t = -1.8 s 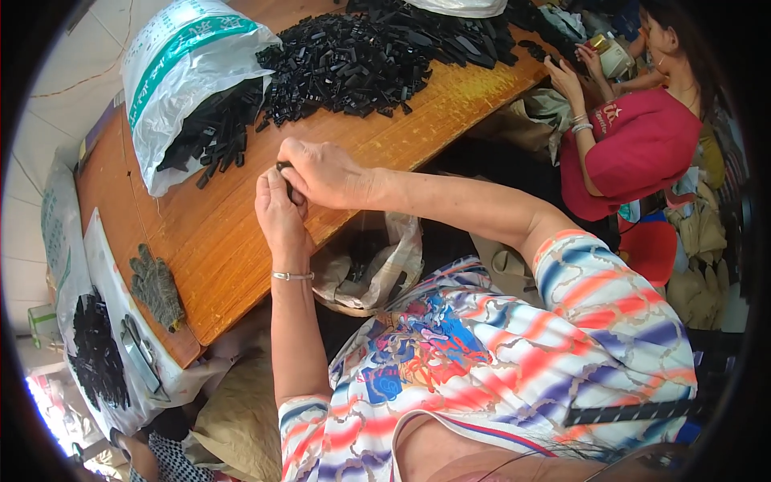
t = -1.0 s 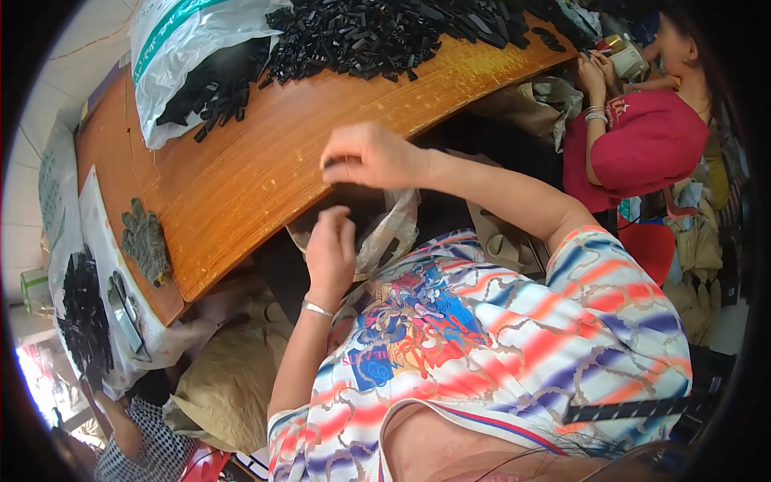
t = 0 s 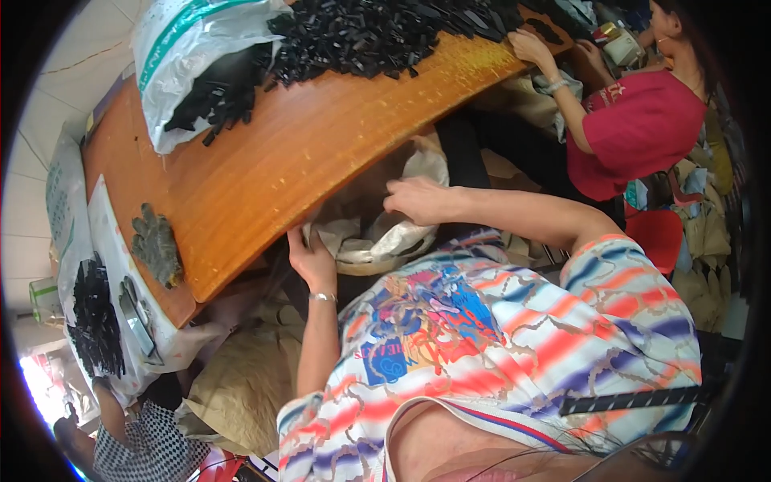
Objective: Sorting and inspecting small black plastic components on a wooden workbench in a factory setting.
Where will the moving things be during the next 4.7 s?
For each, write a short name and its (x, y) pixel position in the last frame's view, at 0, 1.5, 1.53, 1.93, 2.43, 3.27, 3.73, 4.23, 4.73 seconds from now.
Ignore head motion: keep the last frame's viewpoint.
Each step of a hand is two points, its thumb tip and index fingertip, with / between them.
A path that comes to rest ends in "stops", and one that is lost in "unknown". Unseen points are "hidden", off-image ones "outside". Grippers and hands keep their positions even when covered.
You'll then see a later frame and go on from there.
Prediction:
black plastic clip body: hidden hidden hidden hidden hidden (263, 139) (243, 148) (281, 156) (287, 163)
small black plastic lever: hidden hidden hidden hidden hidden hidden hidden (304, 124) (282, 135)
left hand: (314, 231)/(302, 216) (323, 258)/(311, 240) (325, 261)/(312, 244) (317, 246)/(316, 237) (229, 127)/(222, 114) (249, 146)/(253, 132) (254, 147)/(243, 141) (276, 151)/(285, 141) (275, 148)/(288, 143)
right hand: (405, 217)/(400, 212) (368, 283)/(364, 281) (367, 291)/(363, 288) (374, 241)/(365, 236) (387, 89)/(390, 70) (345, 100)/(341, 95) (366, 117)/(361, 115) (302, 128)/(304, 123) (285, 136)/(282, 130)

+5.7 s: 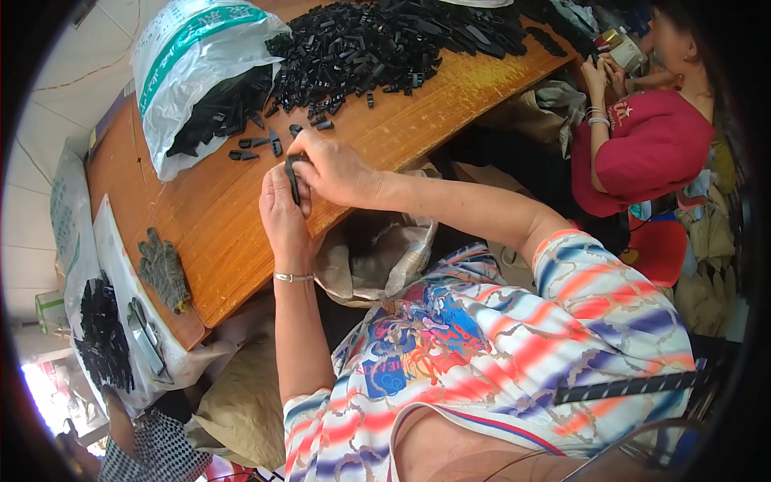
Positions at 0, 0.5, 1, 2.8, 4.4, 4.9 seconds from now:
black plastic clip body: (293, 183) (310, 191) hidden hidden hidden hidden
small black plastic lever: (294, 158) (309, 176) hidden hidden hidden hidden
left hand: (280, 169)/(298, 173) (297, 184)/(302, 170) (321, 275)/(304, 252) unknown
right hand: (298, 164)/(299, 151) (305, 187)/(314, 187) (374, 227)/(357, 199) (568, 281)/(631, 273) (448, 400)/(441, 376) (455, 335)/(438, 309)

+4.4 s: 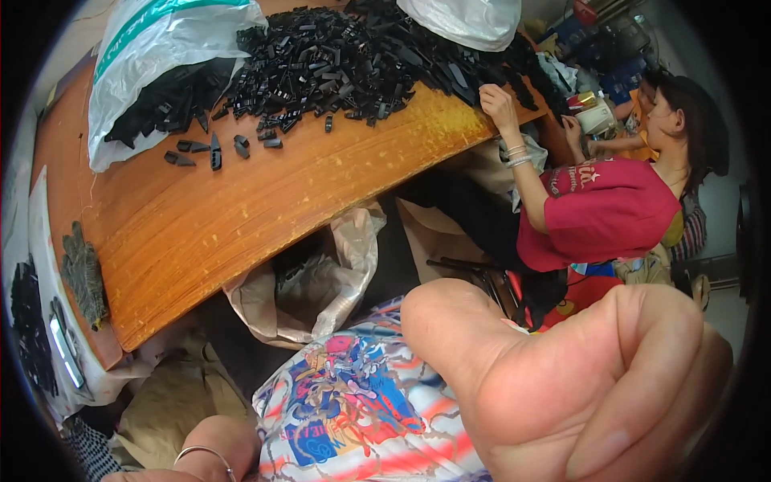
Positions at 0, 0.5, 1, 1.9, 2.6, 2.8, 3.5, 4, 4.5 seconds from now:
black plastic clip body: (216, 152) (216, 152) (216, 152) (221, 160) (223, 179) (224, 185) (228, 196) stops
small black plastic lever: (241, 146) (241, 146) (241, 146) hidden hidden (250, 151) (237, 159) (234, 162) (230, 165)
right hand: outside (419, 429)/(406, 407) (277, 172)/(277, 151) (251, 162)/(250, 153) (241, 150)/(238, 150) (239, 154)/(236, 149) (237, 166)/(238, 153) (243, 200)/(248, 190) (231, 172)/(231, 155)

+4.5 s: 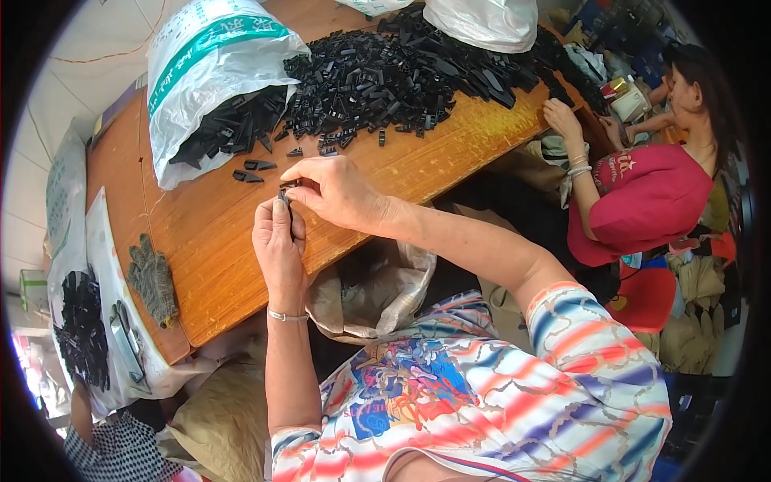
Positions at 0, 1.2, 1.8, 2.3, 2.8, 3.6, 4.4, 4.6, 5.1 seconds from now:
black plastic clip body: (287, 210) (289, 219) (292, 210) (318, 234) hidden hidden hidden hidden hidden
small black plastic lever: (290, 184) (285, 205) (292, 189) (317, 215) hidden hidden hidden hidden hidden
black plastic clip body: (247, 176) (247, 176) (247, 176) (247, 176) (247, 176) (254, 185) (274, 218) (273, 211) (281, 221)
small black plastic lever: hidden hidden hidden hidden hidden hidden (275, 194) (275, 193) (278, 210)
left hand: (276, 199)/(288, 201) (279, 207)/(289, 214) (279, 194)/(293, 199) (303, 222)/(308, 210) (346, 290)/(346, 274) (252, 191)/(246, 179) (269, 209)/(272, 205) (272, 209)/(275, 205) (272, 214)/(282, 215)
right hand: (291, 191)/(289, 176) (293, 210)/(297, 196) (297, 196)/(303, 183) (307, 224)/(319, 227) (331, 167)/(337, 161) (330, 159)/(330, 153) (279, 191)/(281, 183) (279, 197)/(279, 186) (287, 213)/(288, 201)

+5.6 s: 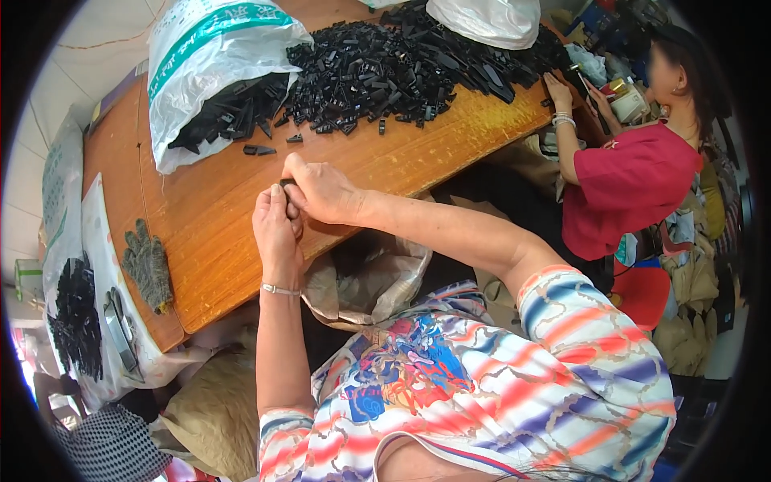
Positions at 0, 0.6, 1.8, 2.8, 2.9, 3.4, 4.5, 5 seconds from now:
black plastic clip body: (259, 149) (259, 149) (265, 159) (268, 192) (267, 193) (270, 184) (291, 187) (309, 210)
small black plastic lever: hidden hidden (296, 165) (270, 166) (272, 169) (280, 157) (297, 161) (307, 190)
left hand: (276, 185)/(286, 192) (292, 203)/(295, 183) (259, 162)/(256, 150) (260, 184)/(276, 186) (261, 185)/(275, 191) (262, 177)/(280, 183) (282, 174)/(297, 183) (298, 206)/(307, 195)
right hand: (290, 184)/(293, 170) (295, 195)/(306, 196) (297, 163)/(297, 164) (270, 169)/(267, 161) (273, 174)/(272, 163) (280, 162)/(280, 153) (296, 163)/(300, 154) (296, 193)/(307, 201)

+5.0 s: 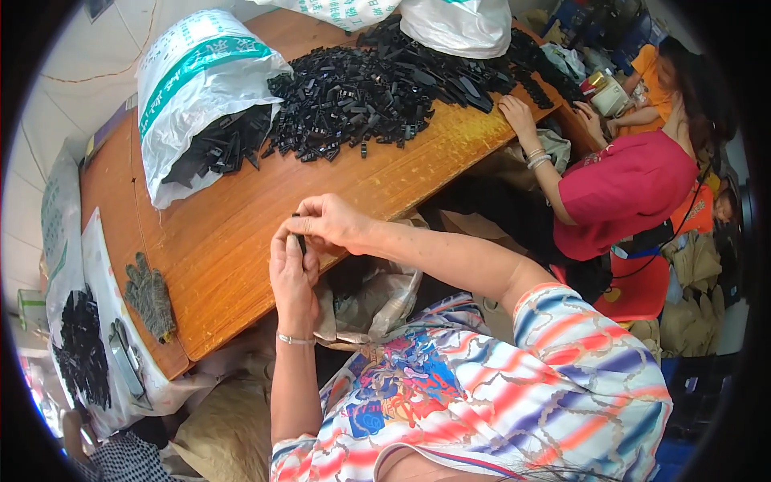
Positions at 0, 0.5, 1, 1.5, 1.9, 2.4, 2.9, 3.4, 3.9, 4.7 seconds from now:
black plastic clip body: hidden hidden hidden (255, 202) (261, 219) (260, 235) (265, 235) (266, 234) (274, 236) (263, 227)
small black plastic lever: hidden hidden hidden (312, 201) (301, 201) (285, 201) (267, 201) (265, 210) (268, 225) (268, 215)
left hand: (290, 234)/(298, 223) (339, 296)/(331, 274) (231, 181)/(227, 152) (252, 209)/(248, 192) (248, 215)/(257, 201) (249, 224)/(263, 208) (253, 227)/(270, 218) (257, 226)/(270, 223) (264, 230)/(277, 236) (255, 223)/(268, 227)
right hand: (287, 221)/(297, 228) (311, 162)/(311, 157) (314, 161)/(312, 158) (314, 205)/(312, 193) (290, 207)/(295, 203) (266, 207)/(272, 209) (263, 205)/(260, 205) (267, 214)/(263, 204) (275, 231)/(277, 220) (271, 220)/(266, 205)

